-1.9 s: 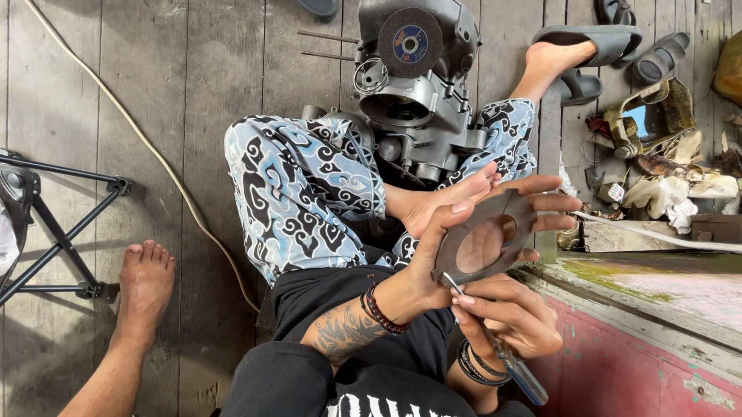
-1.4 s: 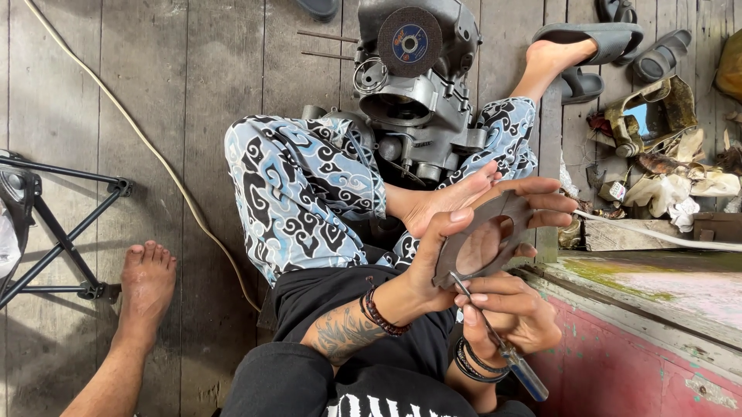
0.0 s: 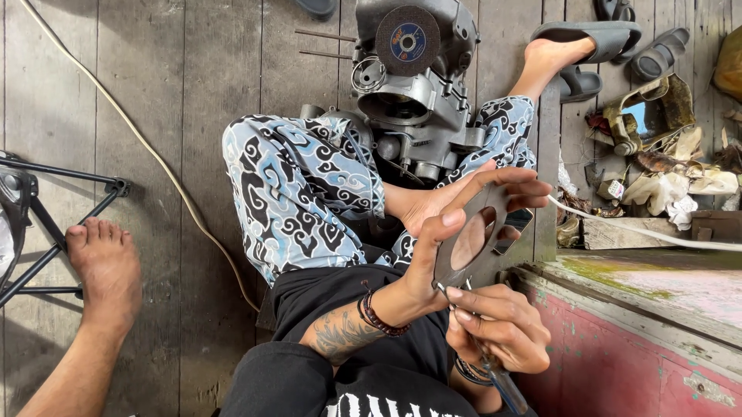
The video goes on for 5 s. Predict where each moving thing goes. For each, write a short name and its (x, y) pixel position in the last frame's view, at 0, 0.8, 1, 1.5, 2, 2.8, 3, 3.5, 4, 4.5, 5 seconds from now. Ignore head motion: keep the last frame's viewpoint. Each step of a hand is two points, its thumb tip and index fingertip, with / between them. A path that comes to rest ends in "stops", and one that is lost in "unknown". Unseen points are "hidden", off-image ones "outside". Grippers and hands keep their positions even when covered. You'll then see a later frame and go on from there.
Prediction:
screwdriver with dark blue handle: (486, 356) (488, 351) (490, 350) (528, 342) (522, 334) (501, 345) (500, 342) (500, 340) (499, 344) (503, 341) (504, 337)
left hand: (459, 213)/(530, 175) (457, 218)/(528, 175) (463, 221)/(529, 179) (465, 216)/(546, 187) (464, 216)/(545, 189) (456, 214)/(537, 190) (454, 213)/(535, 190) (441, 216)/(521, 184) (439, 214)/(517, 182) (444, 217)/(519, 179) (444, 220)/(514, 177)
right hand: (449, 310)/(461, 319) (452, 312)/(465, 320) (448, 314)/(460, 321) (498, 323)/(497, 313) (490, 314)/(485, 302) (462, 311)/(484, 318) (465, 305)/(486, 312) (469, 297)/(484, 313) (464, 301)/(480, 317) (475, 297)/(490, 309) (473, 293)/(488, 310)

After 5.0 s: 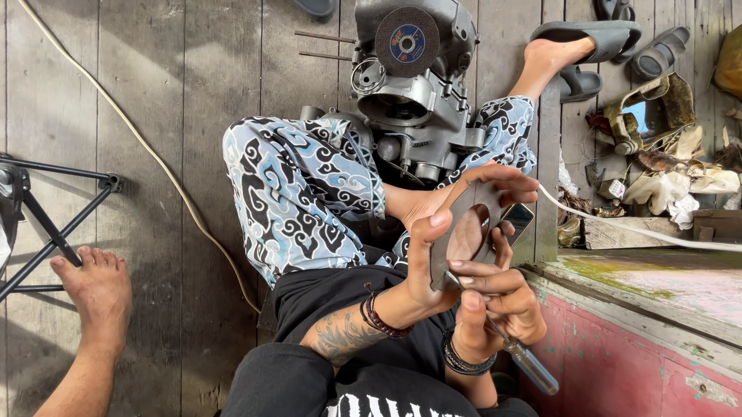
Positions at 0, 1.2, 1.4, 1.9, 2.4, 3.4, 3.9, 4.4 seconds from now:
flat metal ring plate: (467, 234) (460, 237) (458, 236) (468, 241) (466, 244) (459, 242) (459, 241) (457, 247)
left hand: (443, 218)/(514, 175) (434, 227)/(505, 178) (434, 226)/(504, 176) (451, 241)/(518, 188) (446, 243)/(516, 193) (432, 242)/(506, 188) (436, 234)/(504, 183) (430, 248)/(504, 193)
right hand: (473, 292)/(488, 309) (456, 307)/(482, 321) (456, 305)/(476, 319) (479, 307)/(491, 317) (467, 314)/(487, 325) (457, 313)/(481, 329) (467, 300)/(487, 321) (460, 317)/(481, 327)

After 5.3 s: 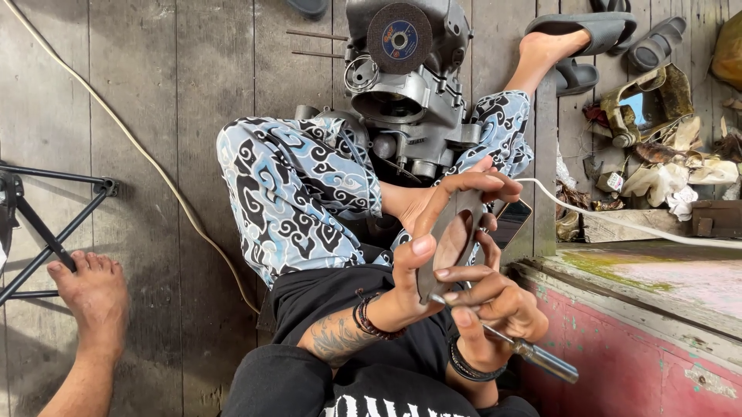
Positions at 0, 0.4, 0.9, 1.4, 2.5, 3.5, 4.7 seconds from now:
left hand: (426, 243)/(496, 186) (431, 242)/(498, 185) (429, 243)/(497, 186) (428, 243)/(499, 188) (439, 247)/(510, 194) (430, 237)/(504, 186) (432, 238)/(504, 188)
right hand: (459, 308)/(480, 325) (463, 302)/(482, 319) (461, 304)/(483, 322) (459, 308)/(484, 325) (480, 303)/(495, 312) (463, 305)/(486, 320) (462, 301)/(484, 317)

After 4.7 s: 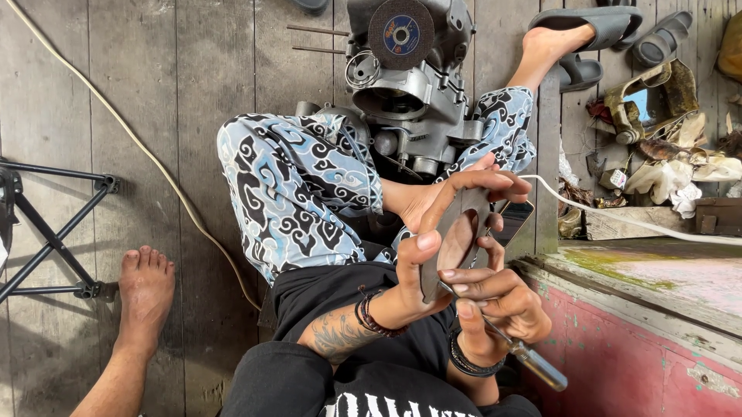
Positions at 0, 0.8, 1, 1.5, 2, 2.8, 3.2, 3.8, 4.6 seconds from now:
right hand: (462, 300)/(485, 317) (449, 309)/(476, 327) (456, 302)/(480, 320) (456, 307)/(480, 322) (463, 301)/(488, 307) (456, 307)/(481, 308) (454, 307)/(480, 309) (452, 310)/(481, 316) (456, 306)/(483, 311)

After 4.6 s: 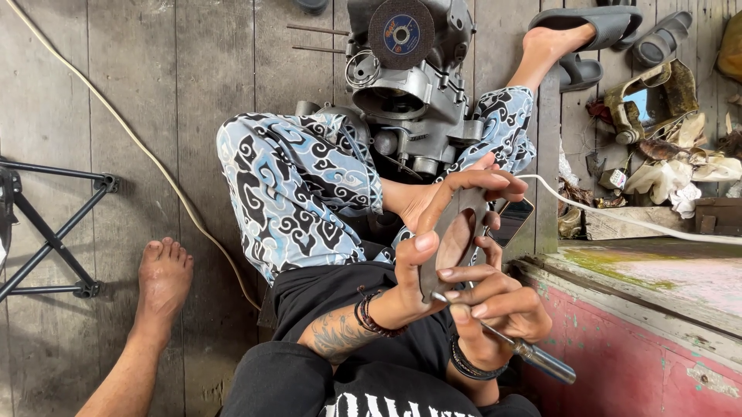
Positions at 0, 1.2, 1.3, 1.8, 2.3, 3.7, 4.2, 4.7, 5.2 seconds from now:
flat metal ring plate: (453, 241) (458, 243) (456, 240) (453, 241) (454, 244) (480, 247) (490, 258) (503, 259) (483, 240)
screwdriver with dark blue handle: (507, 338) (507, 345) (507, 342) (504, 342) (507, 342) (546, 345) (534, 339) (517, 339) (492, 348)
left hand: (429, 238)/(503, 184) (433, 243)/(508, 192) (430, 237)/(505, 187) (425, 240)/(500, 191) (427, 243)/(504, 195) (475, 177)/(555, 195) (475, 185)/(535, 201) (461, 233)/(579, 186) (462, 212)/(556, 169)
right hand: (456, 306)/(483, 311) (453, 316)/(482, 319) (456, 305)/(484, 313) (450, 306)/(479, 311) (452, 305)/(479, 313) (558, 308)/(570, 317) (565, 302)/(574, 314) (530, 295)/(547, 311) (458, 296)/(477, 311)

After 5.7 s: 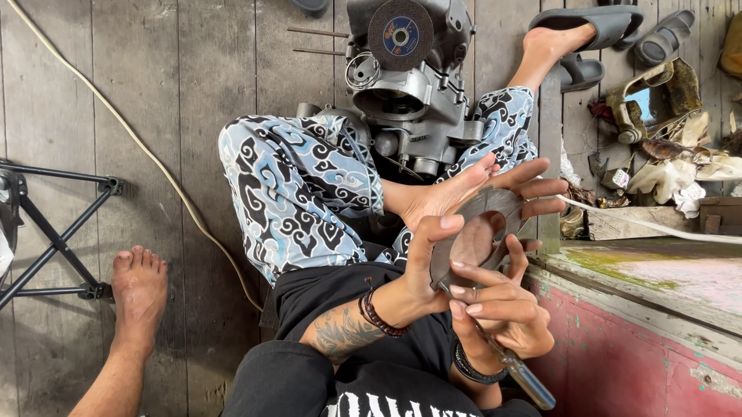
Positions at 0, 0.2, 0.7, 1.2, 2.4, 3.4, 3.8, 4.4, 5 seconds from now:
screwdriver with dark blue handle: (499, 349) (505, 345) (502, 348) (498, 348) (510, 345) (511, 343) (507, 345) (513, 342) (508, 346)
left hand: (455, 219)/(541, 167) (455, 220)/(542, 166) (449, 228)/(509, 156) (448, 230)/(507, 155) (456, 244)/(543, 172) (454, 243)/(540, 173) (453, 239)/(536, 171) (456, 237)/(534, 169) (451, 237)/(532, 167)
right hand: (455, 298)/(475, 311) (462, 292)/(482, 304) (448, 304)/(467, 314) (442, 305)/(462, 318) (456, 303)/(482, 314) (461, 296)/(488, 311) (453, 301)/(476, 315) (462, 290)/(487, 309) (451, 304)/(477, 319)

